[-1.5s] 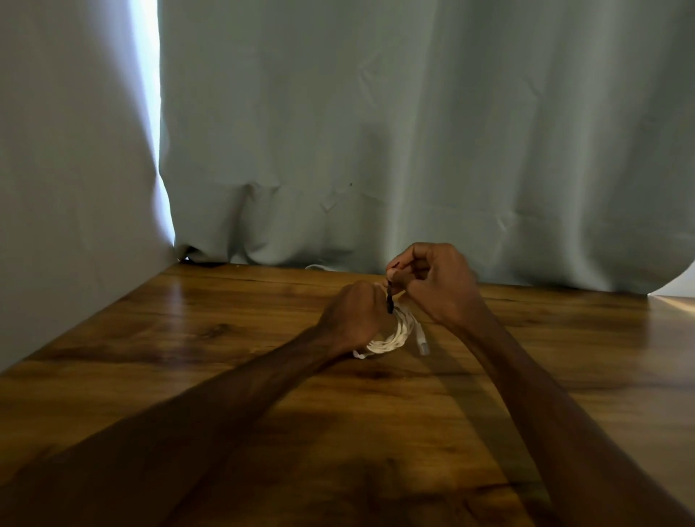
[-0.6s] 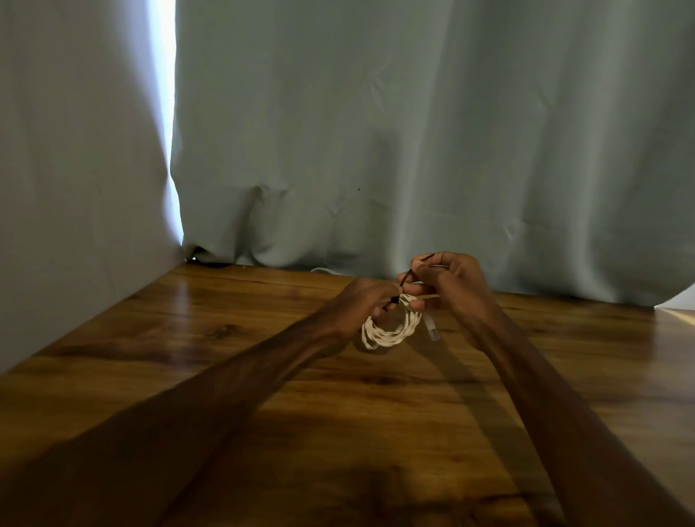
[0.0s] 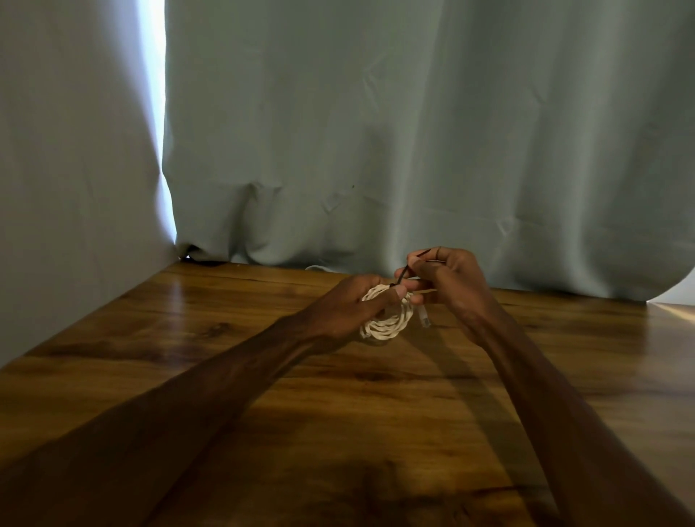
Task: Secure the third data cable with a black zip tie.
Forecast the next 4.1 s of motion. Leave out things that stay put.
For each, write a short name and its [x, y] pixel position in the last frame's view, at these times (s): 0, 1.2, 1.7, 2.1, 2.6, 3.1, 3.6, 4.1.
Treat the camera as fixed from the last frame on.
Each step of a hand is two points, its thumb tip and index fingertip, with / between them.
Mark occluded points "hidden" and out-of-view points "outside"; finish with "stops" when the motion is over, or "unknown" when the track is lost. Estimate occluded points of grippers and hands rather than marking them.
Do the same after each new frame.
coiled white data cable: [388, 312] [375, 302] [377, 305] [389, 311] [388, 312] [388, 311] [382, 311] [381, 314]
left hand: [406, 287]/[397, 305] [390, 283]/[379, 293] [390, 288]/[378, 297] [404, 293]/[396, 303] [406, 291]/[398, 299] [405, 288]/[396, 301] [397, 285]/[388, 303] [398, 290]/[388, 305]
right hand: [416, 261]/[407, 264] [413, 268]/[404, 263] [413, 281]/[405, 267] [410, 282]/[407, 270] [408, 282]/[405, 266] [405, 281]/[403, 267] [400, 282]/[398, 267] [403, 292]/[399, 275]

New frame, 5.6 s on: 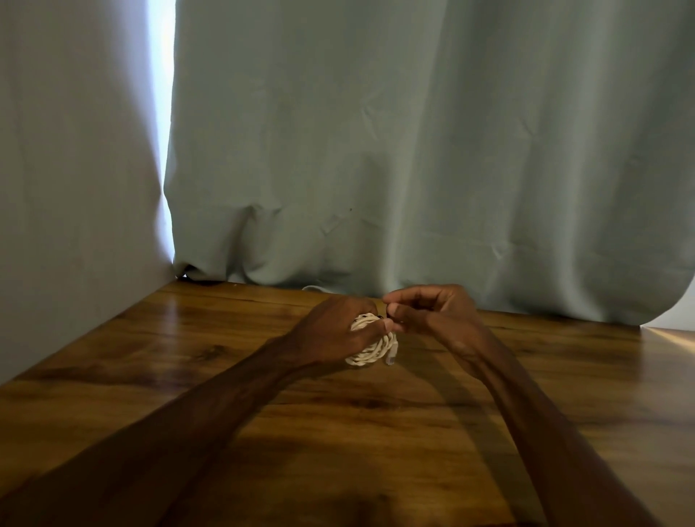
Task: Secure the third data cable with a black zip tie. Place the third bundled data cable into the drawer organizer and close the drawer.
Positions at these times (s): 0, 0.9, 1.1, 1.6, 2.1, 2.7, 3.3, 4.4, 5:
coiled white data cable: [372, 339] [372, 342] [372, 339] [373, 340] [365, 334] [366, 334] [367, 333] [412, 346] outside
black zip tie: [387, 311] [386, 314] [385, 312] [386, 312] [380, 304] [382, 306] [378, 308] [415, 314] outside
left hand: [390, 318]/[376, 330] [392, 322]/[380, 333] [392, 318]/[380, 329] [393, 319]/[386, 332] [385, 310]/[371, 325] [385, 312]/[371, 326] [385, 311]/[377, 325] [406, 321]/[404, 335] [693, 395]/[664, 401]
right hand: [396, 311]/[390, 298] [391, 315]/[384, 305] [390, 314]/[385, 302] [390, 315]/[385, 304] [386, 305]/[380, 294] [390, 307]/[383, 298] [385, 307]/[379, 299] [419, 333]/[424, 331] outside

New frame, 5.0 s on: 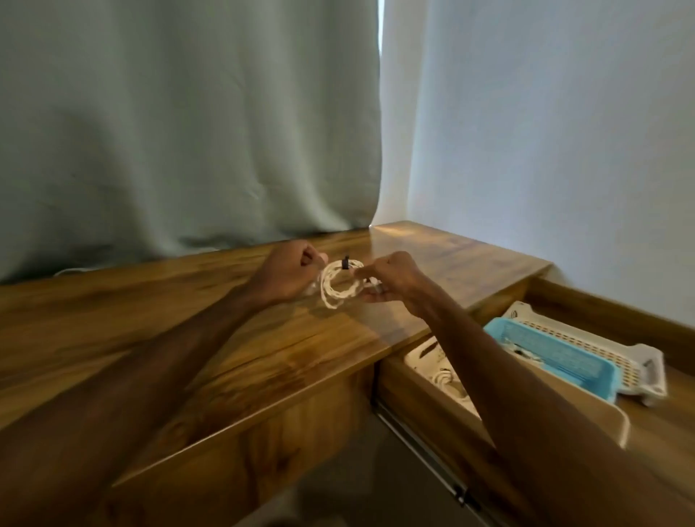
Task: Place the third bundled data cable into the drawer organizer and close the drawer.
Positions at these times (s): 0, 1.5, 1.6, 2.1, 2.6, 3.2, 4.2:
coiled white data cable: [343, 283] [567, 337] [570, 337] hidden hidden hidden hidden
wooden drawer: [543, 402] [543, 402] [543, 402] [543, 402] [543, 402] [545, 399] [458, 339]
left hand: [327, 256]/[321, 265] [475, 305]/[471, 297] [476, 308]/[473, 298] [500, 345]/[499, 327] outside outside [398, 358]/[374, 324]
right hand: [353, 277]/[357, 277] [563, 324]/[572, 328] [565, 320]/[573, 324] [546, 314]/[543, 323] outside outside [440, 324]/[414, 324]

